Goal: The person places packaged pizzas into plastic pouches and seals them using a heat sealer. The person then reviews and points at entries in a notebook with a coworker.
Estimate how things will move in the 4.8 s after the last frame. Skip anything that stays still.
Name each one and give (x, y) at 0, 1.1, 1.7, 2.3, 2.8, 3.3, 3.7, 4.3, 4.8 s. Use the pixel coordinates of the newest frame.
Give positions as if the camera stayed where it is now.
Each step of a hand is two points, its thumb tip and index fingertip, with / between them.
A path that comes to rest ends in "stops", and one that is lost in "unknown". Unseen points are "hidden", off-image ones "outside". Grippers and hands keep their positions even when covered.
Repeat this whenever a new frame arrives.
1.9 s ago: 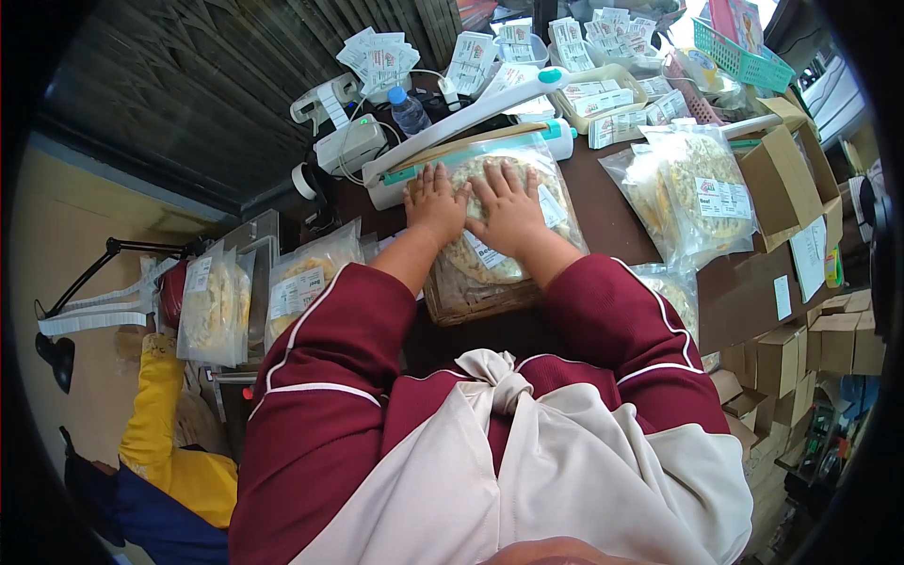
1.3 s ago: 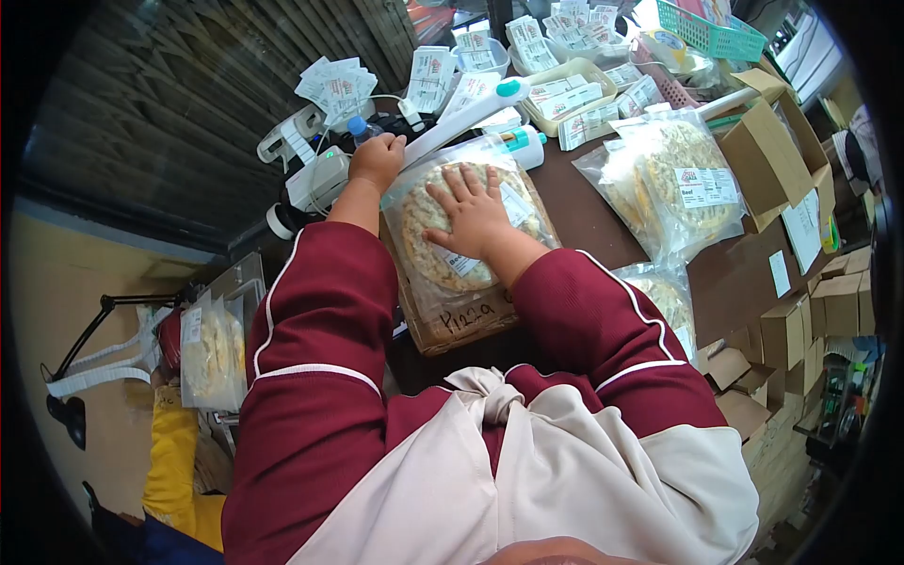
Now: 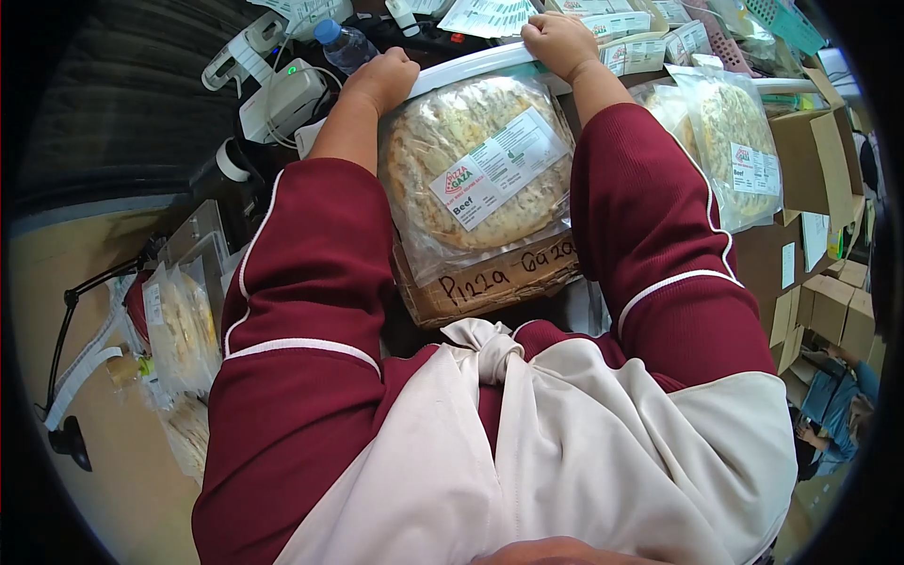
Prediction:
bagged pizza with label: (477, 165) (477, 165) (472, 161) (520, 245) (665, 316) (660, 308) (654, 322) (686, 293) (686, 293)
bagged pizza with label: (271, 281) (271, 281) (271, 281) (271, 281) (271, 281) (271, 281) (280, 294) (248, 318) (433, 271)
white and teal heat sealer: (463, 68) (471, 68) (445, 44) (427, 70) stops
left hand: (407, 69)/(405, 61) (402, 75)/(409, 72) (341, 64)/(310, 55) (447, 265)/(445, 240) (565, 384)/(553, 337) (324, 371)/(339, 349) (326, 378)/(340, 371) (229, 427)/(228, 433) (273, 363)/(282, 363)
right hand: (529, 30)/(527, 30) (527, 28)/(526, 28) (527, 108)/(564, 82) (603, 249)/(615, 227) (651, 311)/(688, 274) (655, 286)/(690, 262) (638, 280)/(667, 246) (592, 327)/(596, 284) (531, 380)/(516, 354)

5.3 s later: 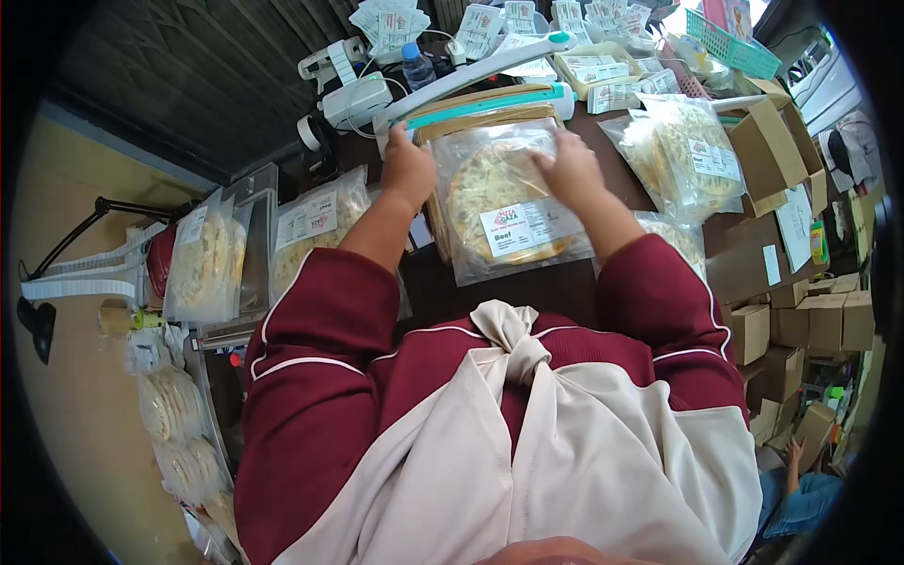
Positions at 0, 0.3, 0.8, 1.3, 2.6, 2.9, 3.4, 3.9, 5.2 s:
bagged pizza with label: (506, 202) (504, 203) (509, 214) (506, 215) (508, 192) (503, 169) (494, 159) stops
white and teal heat sealer: (473, 89) (473, 89) (473, 89) (473, 89) (473, 89) (487, 79) (491, 97) (488, 101) (501, 104)
left hand: (424, 143)/(403, 127) (441, 155)/(428, 161) (438, 157)/(432, 160) (437, 160)/(432, 162) (480, 149)/(458, 131) (453, 75)/(443, 67) (458, 75)/(448, 86) (457, 82)/(451, 85) (458, 85)/(455, 85)
right hand: (533, 151)/(546, 132) (499, 153)/(496, 134) (466, 159)/(467, 148) (442, 174)/(472, 153) (485, 176)/(497, 132) (473, 150)/(492, 110) (469, 127)/(487, 97) (521, 65)/(531, 67) (540, 67)/(541, 70)

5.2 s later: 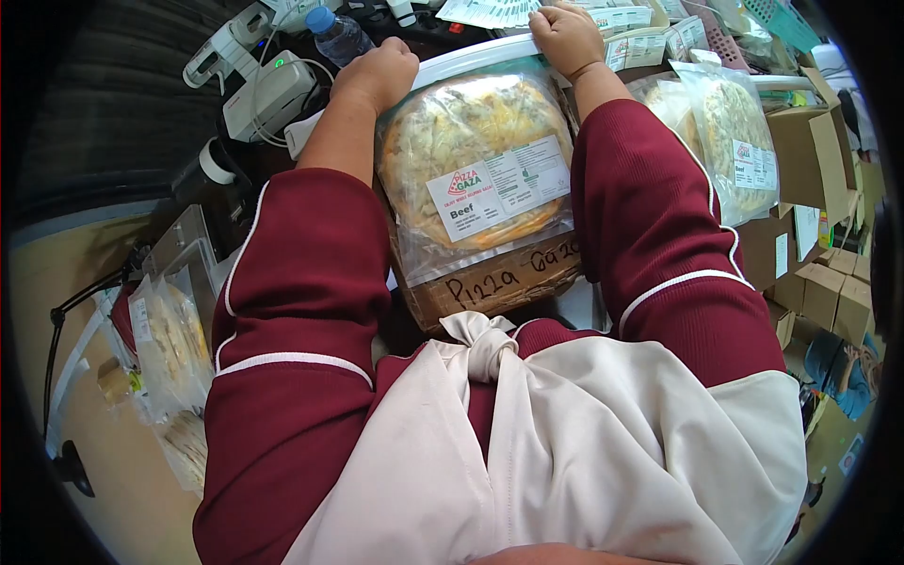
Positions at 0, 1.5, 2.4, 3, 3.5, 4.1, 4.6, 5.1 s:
bagged pizza with label: (477, 162) (517, 251) (701, 341) (712, 345) stops
white and teal heat sealer: (470, 59) (437, 57) stops
left hand: (403, 56)/(399, 51) (454, 248)/(458, 234) (546, 295)/(549, 276) (658, 324)/(668, 309) (672, 339)/(682, 325) (674, 340)/(684, 326) (674, 330)/(683, 315) (669, 317)/(678, 302)
right hand: (530, 14)/(530, 14) (588, 275)/(587, 268) (709, 352)/(738, 326) (611, 446)/(605, 448) (590, 469)/(572, 469) (631, 435)/(616, 430) (600, 451)/(590, 451) (603, 450)/(596, 450)

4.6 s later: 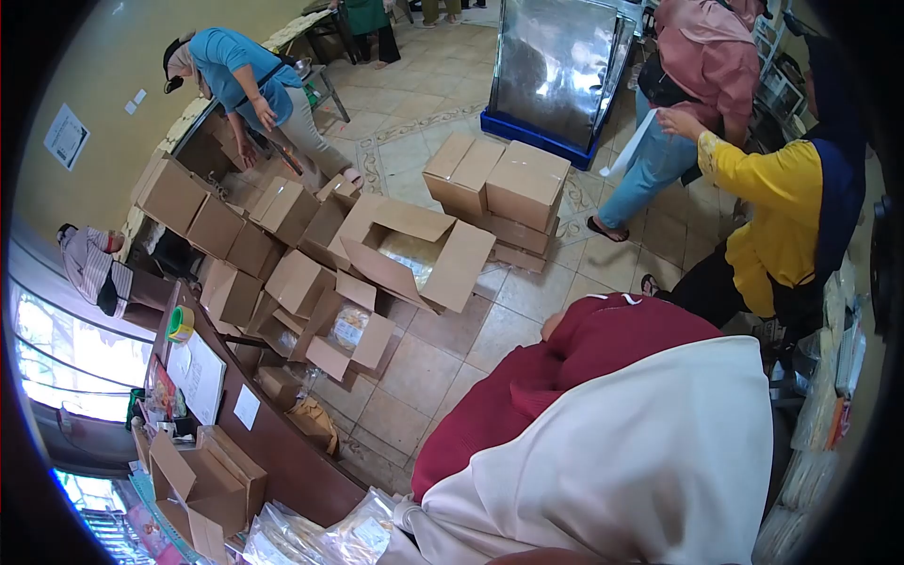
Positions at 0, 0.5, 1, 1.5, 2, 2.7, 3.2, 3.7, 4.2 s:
bagged pizza with label: (362, 533) (362, 533) (362, 533) (378, 559) (387, 562) (354, 512) (294, 489) (304, 494) (304, 494)
left hand: (390, 483)/(376, 480) (390, 498)/(376, 494) outside outside outside/(417, 559) (362, 532)/(370, 527) (303, 516)/(294, 530) outside outside
right hand: (538, 343)/(548, 339) (534, 337)/(541, 333) (433, 391)/(424, 386) (330, 530)/(333, 518) (360, 542)/(352, 521) (348, 487)/(346, 475) (304, 474)/(309, 458) outside/(302, 554) (421, 554)/(393, 562)

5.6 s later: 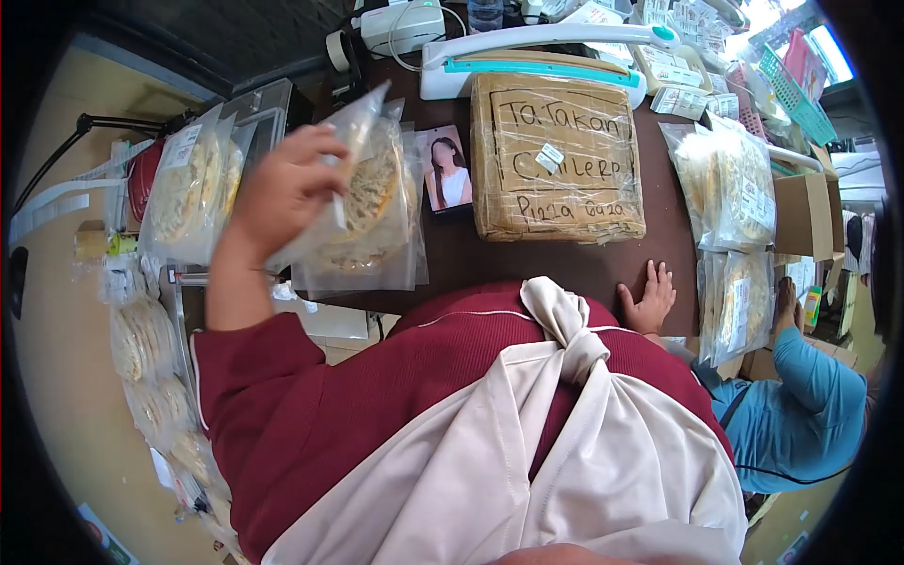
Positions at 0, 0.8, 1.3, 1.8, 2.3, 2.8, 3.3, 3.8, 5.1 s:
bagged pizza with label: (332, 177) (534, 199) (593, 263) (581, 267) (582, 266) (581, 267) (584, 276) (584, 246) (552, 173)
left hand: (324, 193)/(334, 191) (426, 140)/(435, 140) (506, 256)/(506, 252) (502, 253)/(504, 253) (510, 265)/(506, 258) (510, 264)/(505, 258) (503, 248)/(500, 241) (495, 218)/(492, 208) (543, 165)/(502, 114)
right hand: (624, 285)/(654, 262) (657, 182)/(642, 173) (695, 253)/(680, 248) (594, 322)/(596, 290) (577, 301)/(547, 260) (572, 302)/(566, 267) (635, 326)/(657, 228) (680, 255)/(662, 243) (553, 179)/(563, 136)

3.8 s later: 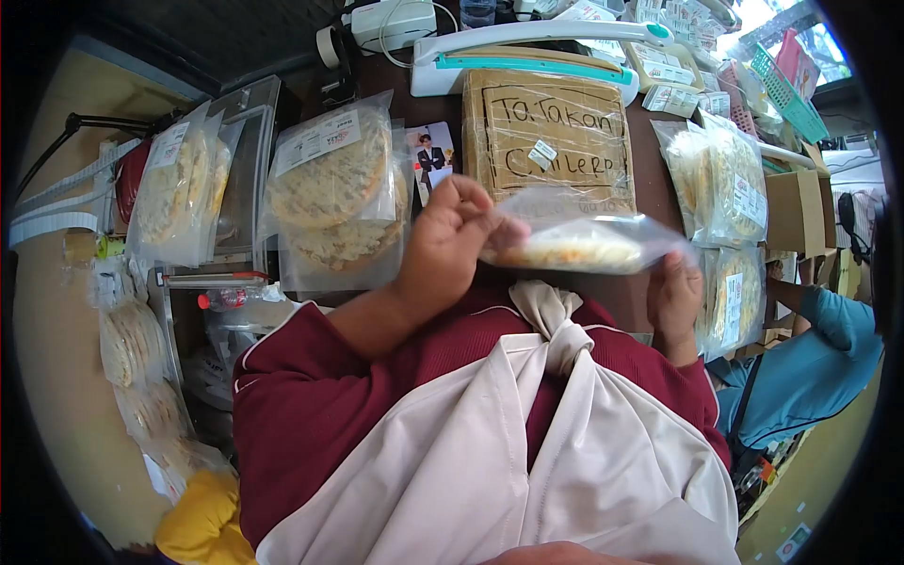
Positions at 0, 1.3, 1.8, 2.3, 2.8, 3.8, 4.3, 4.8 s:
bagged pizza with label: (579, 243) (547, 168) (548, 159) (559, 143) (548, 121) (556, 122) stops
white and teal heat sealer: (530, 49) (530, 49) (530, 49) (530, 49) (557, 42) (553, 68) stops
left hand: (491, 215)/(488, 205) (536, 161)/(495, 110) (540, 144)/(496, 104) (531, 56)/(502, 42) (535, 9)/(519, 18) (524, 36)/(520, 31) stops
right hand: (676, 251)/(658, 239) (546, 176)/(556, 132) (548, 147)/(555, 109) (539, 128)/(550, 88) (538, 104)/(546, 69) (608, 48)/(609, 54) (614, 50)/(616, 57) (615, 51)/(617, 59)

